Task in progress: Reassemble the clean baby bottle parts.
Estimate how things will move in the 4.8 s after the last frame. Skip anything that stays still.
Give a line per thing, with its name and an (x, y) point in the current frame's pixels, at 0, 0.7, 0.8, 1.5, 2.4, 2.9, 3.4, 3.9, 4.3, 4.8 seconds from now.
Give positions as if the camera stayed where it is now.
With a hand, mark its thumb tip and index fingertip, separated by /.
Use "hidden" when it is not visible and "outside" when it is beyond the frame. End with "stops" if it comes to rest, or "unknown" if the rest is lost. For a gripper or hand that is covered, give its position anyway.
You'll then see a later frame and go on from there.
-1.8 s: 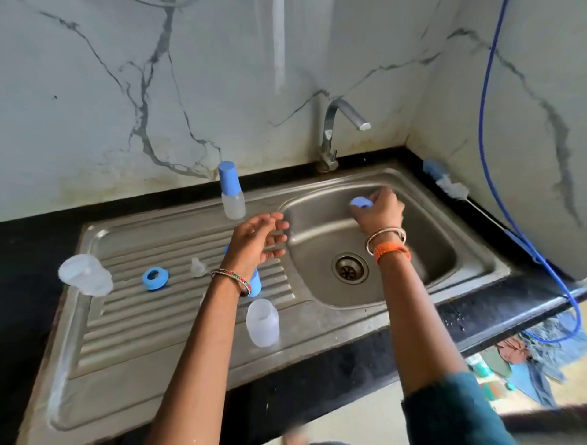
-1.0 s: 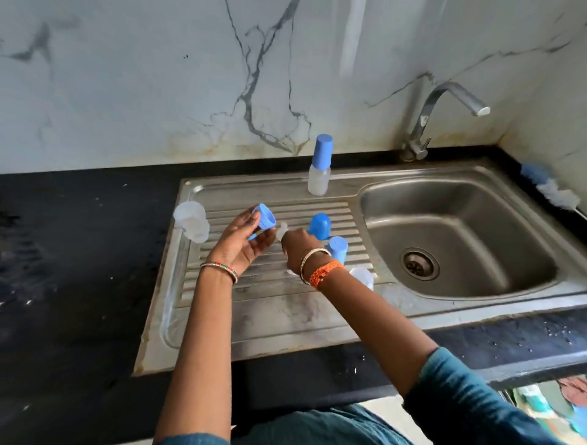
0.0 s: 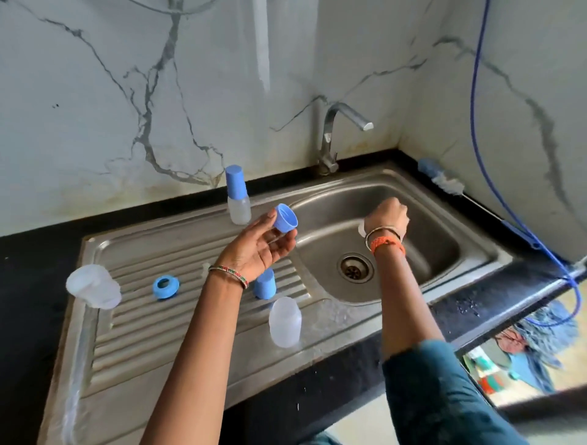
periwinkle bottle collar ring: (285, 218) (251, 227) (244, 229) (210, 236) (229, 231) (230, 236) (232, 229) (225, 221) (212, 210) (215, 211)
clear silicone nipple: (363, 228) (254, 203) (247, 208) (217, 223) (227, 232) (228, 239) (231, 231) (225, 223) (213, 213) (215, 212)
left hand: (278, 215)/(287, 217) (237, 224)/(257, 227) (229, 228)/(251, 229) (193, 243)/(222, 221) (219, 246)/(230, 229) (222, 247)/(223, 248) (225, 243)/(229, 235) (219, 218)/(220, 211) (197, 202)/(202, 205) (208, 210)/(206, 199)
right hand: (365, 221)/(358, 222) (255, 212)/(262, 204) (250, 217)/(253, 210) (225, 224)/(219, 219) (215, 242)/(229, 213) (210, 251)/(211, 219) (233, 228)/(232, 209) (226, 215)/(221, 209) (215, 203)/(209, 200) (219, 216)/(212, 200)

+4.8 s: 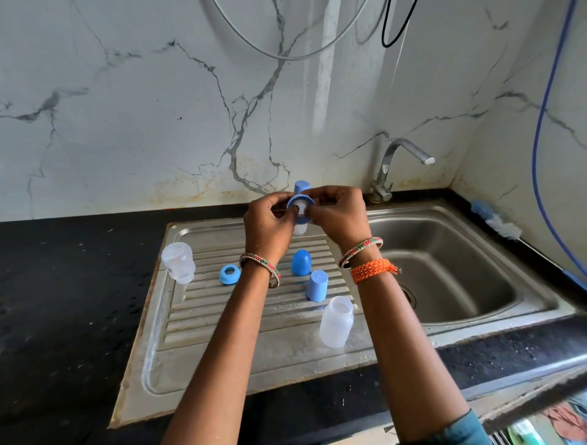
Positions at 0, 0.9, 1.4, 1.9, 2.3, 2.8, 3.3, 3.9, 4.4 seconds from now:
periwinkle bottle collar ring: (301, 206) (301, 206) (301, 207) (287, 211) (293, 211) (288, 215) (278, 214) (310, 237) (342, 306)
clear silicone nipple: (301, 207) (300, 206) (300, 208) (289, 215) (294, 214) (293, 211) (291, 208) (326, 231) (347, 297)
left hand: (297, 205)/(295, 196) (295, 205)/(294, 195) (289, 203)/(291, 197) (282, 208)/(281, 203) (287, 208)/(286, 200) (281, 217)/(287, 200) (278, 218)/(286, 198) (316, 233)/(311, 218) (344, 335)/(343, 295)
right hand: (304, 210)/(301, 197) (308, 210)/(302, 204) (307, 208)/(300, 202) (294, 215)/(290, 206) (296, 221)/(293, 209) (286, 221)/(301, 215) (295, 206)/(296, 205) (309, 248)/(307, 224) (347, 313)/(329, 299)

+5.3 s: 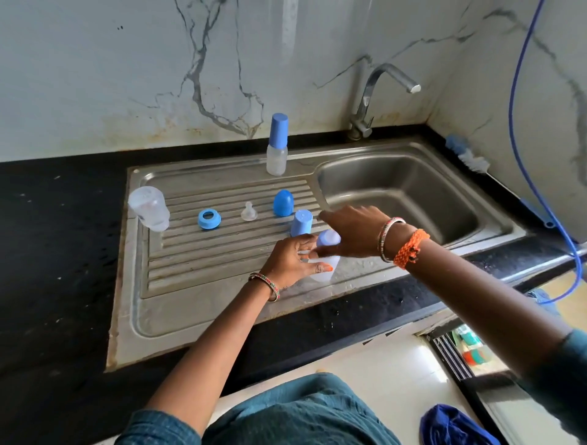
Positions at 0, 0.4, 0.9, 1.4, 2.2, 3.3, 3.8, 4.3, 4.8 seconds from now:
periwinkle bottle collar ring: (328, 240) (330, 243) (329, 245) (331, 245) (327, 247) (340, 192) (338, 143) (312, 130) (285, 161)
clear silicone nipple: (329, 235) (333, 233) (332, 235) (332, 236) (329, 237) (345, 178) hidden hidden hidden
straight translucent baby bottle: (325, 262) (322, 263) (327, 264) (326, 265) (324, 267) (334, 217) (326, 176) (303, 170) (267, 191)
periwinkle flat-topped bottle cap: (302, 223) (302, 223) (302, 223) (302, 223) (302, 223) (415, 164) (359, 116) (324, 102) (295, 146)
left hand: (329, 269)/(325, 242) (331, 268)/(326, 242) (331, 268)/(328, 241) (334, 270)/(328, 242) (336, 269)/(318, 242) (347, 215)/(335, 195) (335, 153)/(334, 159) (316, 133)/(307, 149) (281, 156)/(277, 177)
right hand: (315, 251)/(320, 219) (328, 253)/(318, 185) (328, 244)/(329, 187) (319, 255)/(322, 226) (352, 222)/(351, 211) (403, 171)/(393, 179) (349, 112)/(357, 106) (319, 96)/(327, 102) (278, 157)/(300, 137)

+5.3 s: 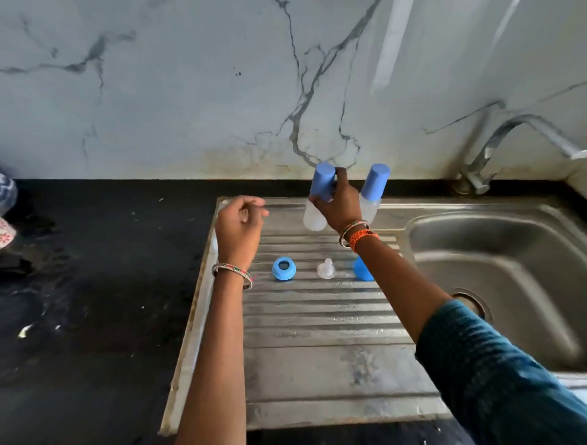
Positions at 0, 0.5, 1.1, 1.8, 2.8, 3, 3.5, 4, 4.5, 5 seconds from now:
contoured translucent baby bottle: (235, 257) (235, 257) (227, 249) (508, 295) (415, 275) (372, 326) (357, 355) stops
bright blue bottle collar ring: (283, 269) (283, 269) (283, 269) (283, 269) (283, 269) (283, 269) (283, 269) (283, 269) (360, 220) (556, 245)
left hand: (254, 207)/(267, 205) (238, 203)/(248, 202) (185, 244)/(194, 238) (379, 234)/(395, 239) (406, 299)/(412, 296) (357, 311)/(362, 317) (330, 310)/(328, 308) (248, 263)/(259, 262) (295, 231)/(306, 231) (409, 258)/(428, 261)
right hand: (310, 195)/(332, 172) (308, 194)/(327, 177) (216, 262)/(216, 229) (505, 294)/(535, 283) (434, 281)/(427, 272) (373, 355)/(378, 310) (355, 382)/(359, 325) (293, 271)/(282, 240) (366, 234)/(352, 207) (539, 262)/(541, 249)

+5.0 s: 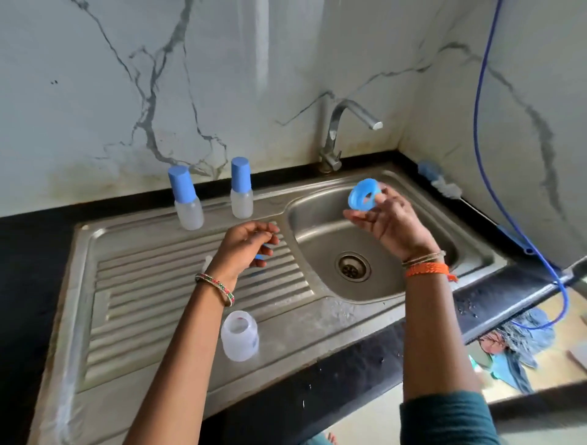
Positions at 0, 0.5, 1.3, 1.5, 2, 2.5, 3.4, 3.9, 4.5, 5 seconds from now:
bright blue bottle collar ring: (364, 195) (238, 217) (166, 233) (163, 238) (168, 239) (276, 219) (256, 215) (245, 221) (221, 229) (196, 231)
clear silicone nipple: (209, 266) (209, 266) (209, 266) (209, 266) (203, 239) (354, 221) (265, 199) (244, 219) (220, 231) (196, 233)
left hand: (266, 233)/(279, 231) (217, 213)/(243, 213) (169, 238)/(181, 233) (148, 235)/(171, 234) (158, 236)/(170, 235) (264, 210)/(277, 215) (242, 207)/(259, 207) (228, 216)/(251, 213) (211, 246)/(232, 220) (189, 252)/(211, 228)
right hand: (354, 210)/(355, 199) (242, 232)/(245, 220) (170, 246)/(167, 238) (176, 246)/(169, 241) (211, 230)/(203, 226) (364, 230)/(359, 229) (265, 206)/(271, 203) (240, 232)/(241, 221) (211, 252)/(212, 223) (185, 243)/(196, 239)

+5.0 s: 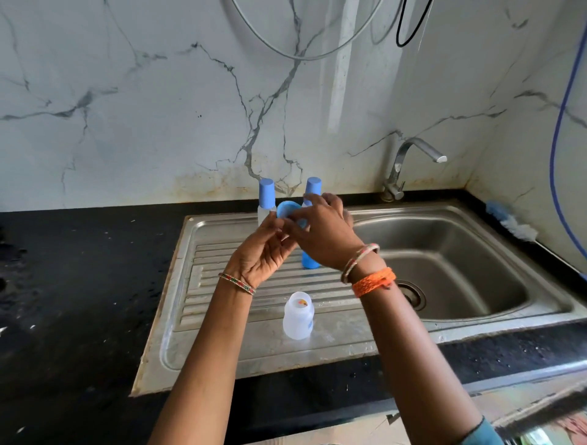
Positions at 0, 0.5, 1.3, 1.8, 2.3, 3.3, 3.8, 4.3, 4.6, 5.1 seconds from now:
bright blue bottle collar ring: (289, 212) (301, 223) (302, 225) (296, 223) (299, 210) (280, 218) (282, 206) (291, 202) (292, 202) (290, 213)
clear silicone nipple: (290, 212) (300, 223) (301, 225) (296, 223) (299, 210) (298, 211) (291, 202) (299, 200) (299, 201) (306, 210)
left hand: (287, 220)/(298, 212) (287, 214)/(305, 214) (298, 213)/(301, 213) (292, 217)/(296, 211) (292, 214)/(297, 199) (282, 217)/(291, 204) (277, 200)/(283, 191) (291, 196)/(292, 186) (292, 196)/(295, 187) (294, 217)/(294, 202)
right hand: (280, 220)/(284, 222) (301, 213)/(297, 206) (305, 221)/(304, 216) (302, 225)/(300, 211) (298, 220)/(301, 201) (288, 213)/(289, 209) (300, 198)/(303, 202) (311, 199)/(311, 205) (313, 205)/(310, 207) (295, 217)/(299, 200)

